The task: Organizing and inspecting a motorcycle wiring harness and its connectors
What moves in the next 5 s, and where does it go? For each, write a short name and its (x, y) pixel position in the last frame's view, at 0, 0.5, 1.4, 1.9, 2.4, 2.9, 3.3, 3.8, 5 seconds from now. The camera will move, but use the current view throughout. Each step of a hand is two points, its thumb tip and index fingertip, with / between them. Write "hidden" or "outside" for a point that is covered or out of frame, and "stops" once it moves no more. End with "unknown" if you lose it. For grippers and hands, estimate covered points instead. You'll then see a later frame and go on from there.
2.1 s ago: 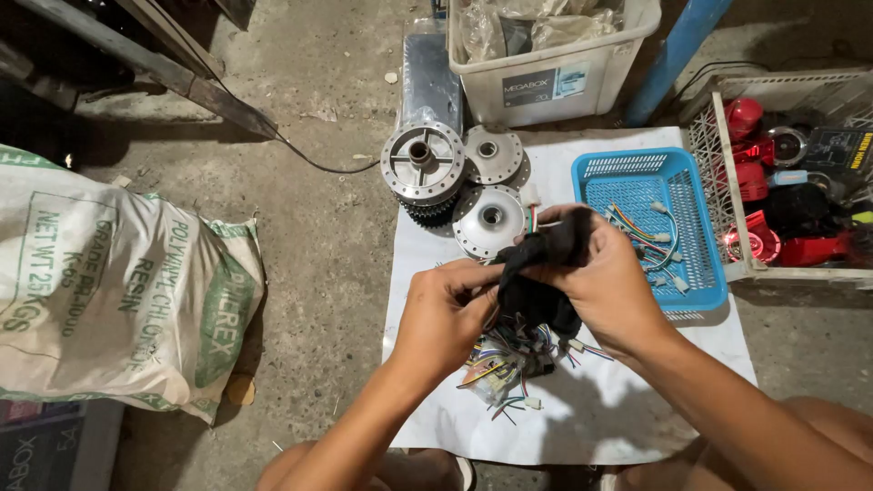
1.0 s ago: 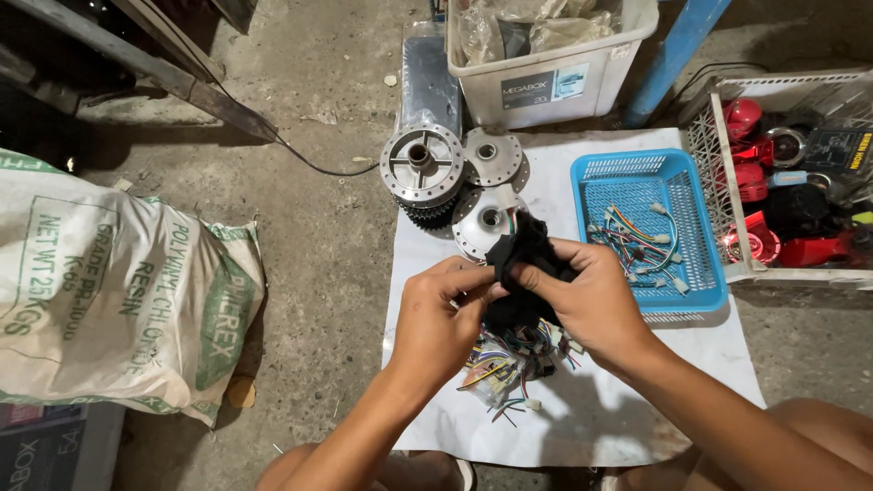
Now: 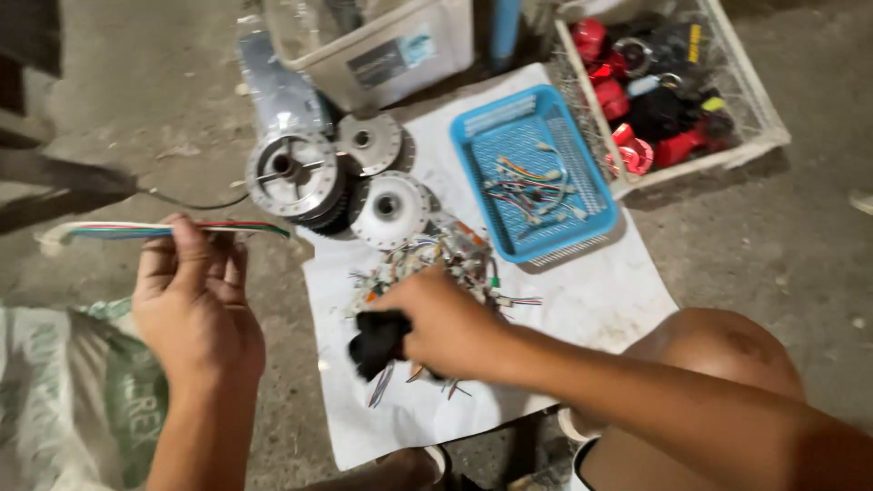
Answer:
black cloth: (378, 341) (391, 348) (446, 316) (427, 313) (392, 334) (385, 332) (387, 318) (386, 335) (409, 269)
multicolored wire harness with white connectors: (170, 229) (479, 229) (512, 222) stops
red, white and blue wire harness with white connectors: hidden hidden hidden (387, 266) (361, 282) (329, 299) (308, 253) (261, 270) (172, 291)
left hand: (175, 229)/(184, 227) (488, 232)/(483, 212) (408, 281)/(413, 277) (381, 270)/(384, 257) (361, 291)/(351, 272) (312, 268)/(302, 249) (324, 269)/(320, 258) (226, 255)/(240, 245) (151, 269)/(190, 250)
right hand: (409, 343)/(389, 344) (425, 327)/(419, 332) (481, 310)/(469, 318) (436, 296)/(429, 287) (394, 309)/(380, 316) (375, 357)/(388, 340) (371, 337)/(397, 329) (374, 345)/(348, 317) (398, 252)/(370, 212)

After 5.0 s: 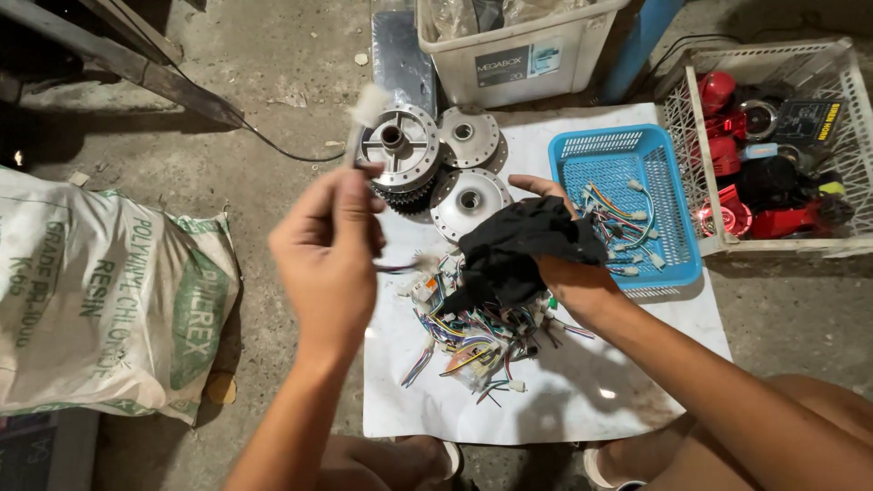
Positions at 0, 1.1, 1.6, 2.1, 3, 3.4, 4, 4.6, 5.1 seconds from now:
black cloth: (521, 248) (542, 234) (562, 224) (560, 223) (542, 249) (490, 295) (492, 298) (507, 288) (496, 316)
red, white and blue wire harness with white connectors: (355, 198) (495, 237) (518, 238) (509, 236) (470, 218) (430, 216) (426, 202) (411, 202) (432, 178)
left hand: (349, 173)/(376, 168) (492, 249)/(503, 246) (512, 256)/(526, 251) (489, 248)/(509, 269) (469, 224)/(490, 220) (430, 204)/(443, 201) (448, 220)/(453, 207) (417, 211)/(433, 212) (435, 221)/(448, 229)
right hand: (516, 230)/(499, 187) (520, 193)/(526, 187) (563, 178)/(532, 210) (546, 193)/(524, 189) (564, 197)/(491, 190) (496, 296)/(472, 283) (481, 306)/(474, 270) (495, 287)/(463, 254) (487, 287)/(478, 272)

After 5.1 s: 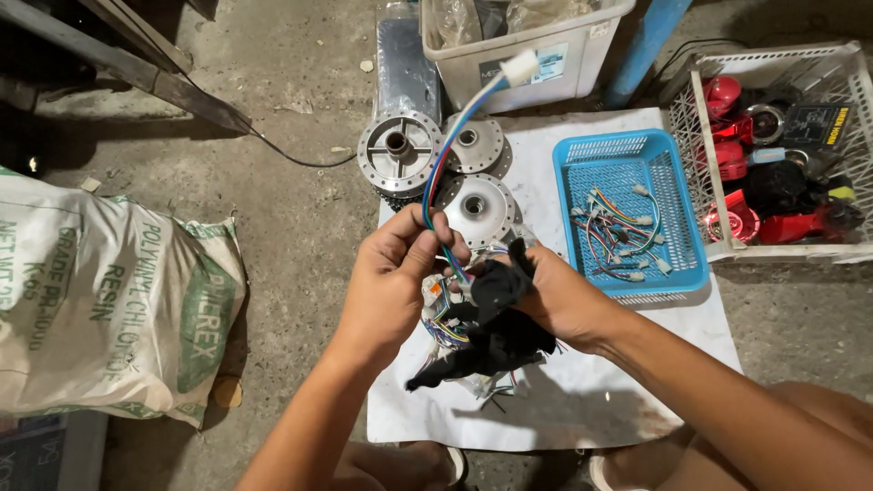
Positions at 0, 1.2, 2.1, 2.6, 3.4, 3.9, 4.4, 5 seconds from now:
black cloth: (496, 321) (564, 230) (512, 337) (488, 338) (487, 307) (497, 311) (494, 312) (500, 304)
red, white and blue wire harness with white connectors: (432, 184) (533, 261) (568, 169) (593, 173) stops
multicolored wire harness with white connectors: hidden hidden hidden hidden hidden (461, 258) (478, 254) (473, 250)
left hand: (434, 227)/(447, 234) (508, 312)/(511, 319) (571, 270)/(558, 185) (452, 222)/(454, 217) (448, 311)/(455, 299) (464, 249)/(461, 252) (490, 267)/(479, 236) (484, 259)/(475, 227)
right hand: (487, 291)/(478, 276) (562, 192)/(561, 182) (522, 343)/(512, 326) (503, 341)/(467, 313) (488, 303)/(470, 288) (502, 291)/(481, 269) (509, 301)/(478, 288) (485, 293)/(485, 262)

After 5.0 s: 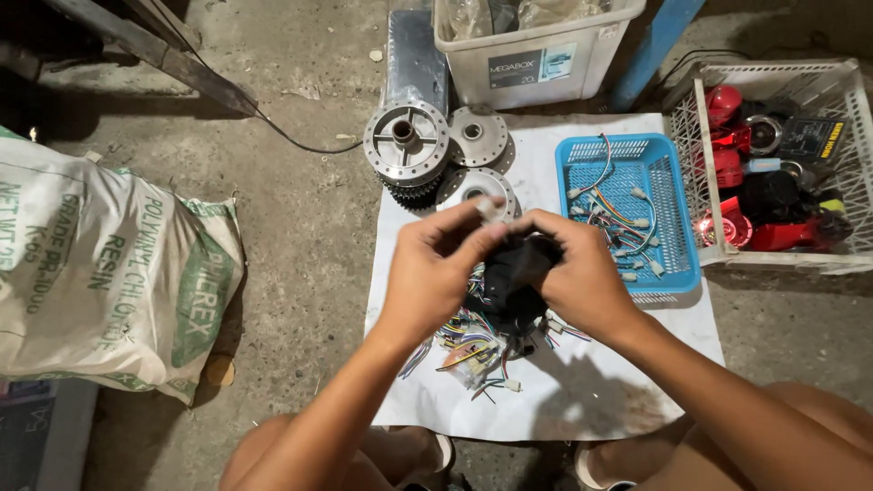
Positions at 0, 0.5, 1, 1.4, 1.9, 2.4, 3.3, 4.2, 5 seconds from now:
black cloth: (516, 280) (526, 280) (515, 286) (522, 276) (521, 281) (542, 249) (514, 283) (508, 279) (506, 298)
multicolored wire harness with white connectors: (494, 225) (498, 230) (484, 224) (487, 215) (497, 231) (487, 217) (459, 202) (499, 232) (489, 243)
left hand: (507, 232)/(498, 202) (511, 239)/(504, 211) (475, 194)/(459, 173) (483, 197)/(466, 177) (525, 239)/(516, 225) (479, 199)/(480, 191) (434, 183)/(434, 174) (513, 240)/(508, 221) (482, 215)/(474, 201)
right hand: (501, 269)/(503, 238) (514, 261)/(508, 245) (507, 273)/(505, 274) (517, 268)/(510, 199) (513, 260)/(516, 268) (570, 233)/(546, 194) (516, 273)/(509, 213) (518, 260)/(513, 204) (519, 284)/(512, 270)

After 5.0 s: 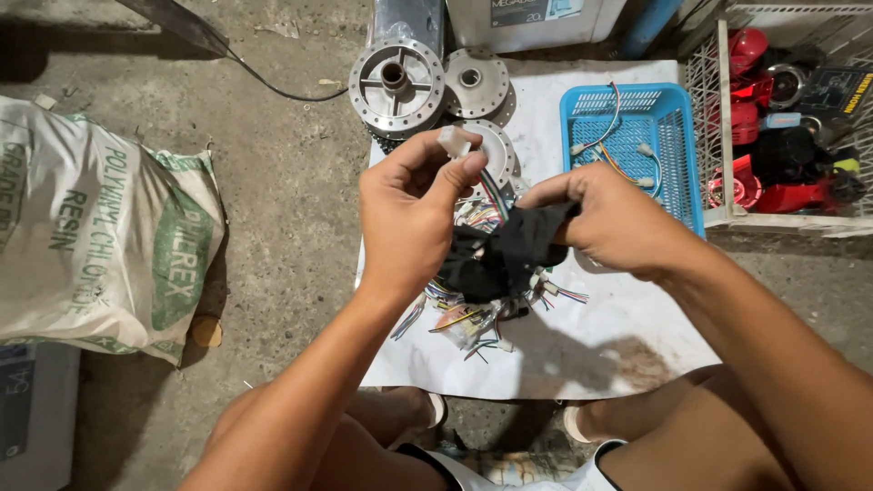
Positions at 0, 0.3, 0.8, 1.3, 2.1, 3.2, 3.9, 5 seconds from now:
black cloth: (507, 252) (545, 235) (516, 247) (521, 236) (527, 227) (490, 256) (492, 260) (484, 259)
multicolored wire harness with white connectors: (491, 191) (497, 198) (492, 201) (507, 188) (443, 230) (478, 285) (509, 289) (498, 269)
left hand: (485, 158)/(477, 141) (486, 167)/(488, 142) (477, 156)/(482, 144) (521, 177)/(514, 164) (420, 207)/(413, 187) (497, 289)/(499, 284) (506, 294)/(505, 289) (505, 281)/(500, 276)
right hand: (522, 237)/(515, 223) (577, 188)/(559, 187) (541, 240)/(497, 193) (517, 223)/(511, 172) (555, 230)/(554, 216) (527, 290)/(522, 270) (526, 281)/(521, 269) (511, 271)/(510, 272)

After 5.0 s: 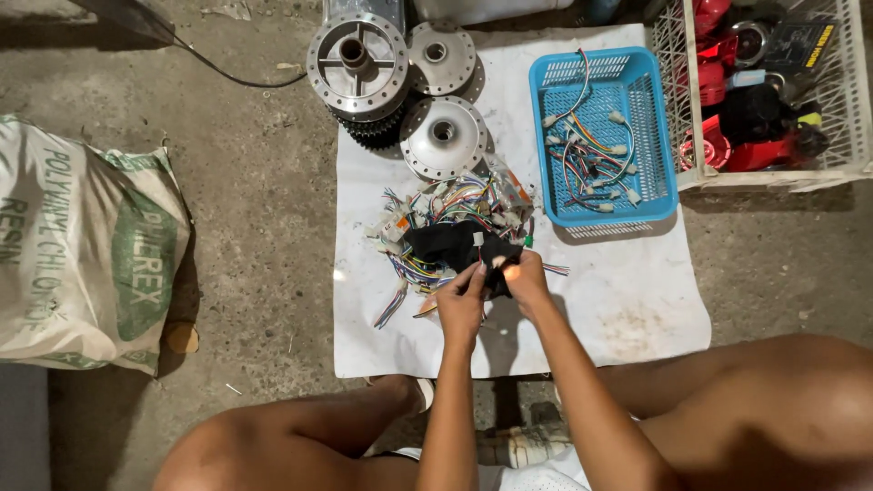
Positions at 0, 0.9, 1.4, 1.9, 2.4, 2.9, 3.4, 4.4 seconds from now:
black cloth: (464, 250) (467, 251) (479, 252) (489, 254) (487, 253) (480, 249) stops
orange and yellow wire harness with white connectors: hidden hidden hidden (482, 217) (479, 218) (479, 226) (447, 225) (442, 230)
left hand: (486, 271)/(482, 265) (481, 250)/(472, 241) (465, 228)/(439, 205) (474, 227)/(474, 221) (486, 228)/(478, 221) (489, 247)/(482, 242) (465, 232)/(465, 229) (472, 231)/(468, 233)
right hand: (492, 260)/(491, 261) (497, 277)/(498, 273) (496, 274)/(495, 268) (496, 270)/(496, 263) (504, 274)/(494, 259) (498, 260)/(498, 264) (487, 267)/(480, 260) (487, 260)/(486, 263)

